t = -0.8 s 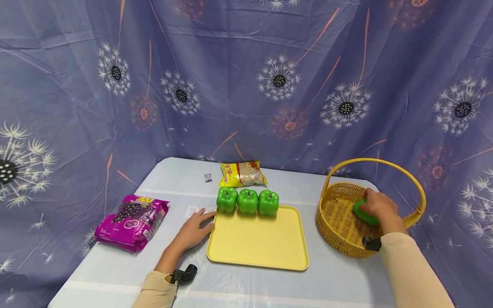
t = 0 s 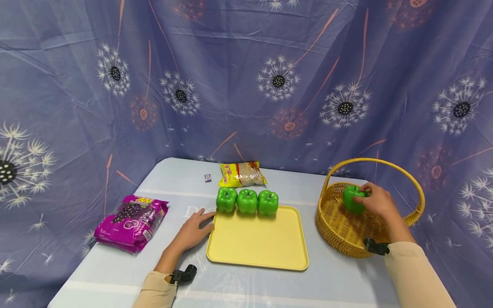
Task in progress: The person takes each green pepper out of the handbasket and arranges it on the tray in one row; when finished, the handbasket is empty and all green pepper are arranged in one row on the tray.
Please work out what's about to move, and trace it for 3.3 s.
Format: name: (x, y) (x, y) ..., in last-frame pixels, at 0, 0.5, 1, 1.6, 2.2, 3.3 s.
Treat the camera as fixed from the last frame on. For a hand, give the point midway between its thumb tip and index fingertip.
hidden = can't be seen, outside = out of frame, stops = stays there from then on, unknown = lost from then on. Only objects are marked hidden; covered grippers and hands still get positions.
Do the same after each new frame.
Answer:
green bell pepper: (354, 199) (351, 197) (346, 196) (341, 194) (313, 196) (291, 202)
right hand: (359, 195) (358, 194) (354, 196) (351, 196) (323, 199) (296, 205)

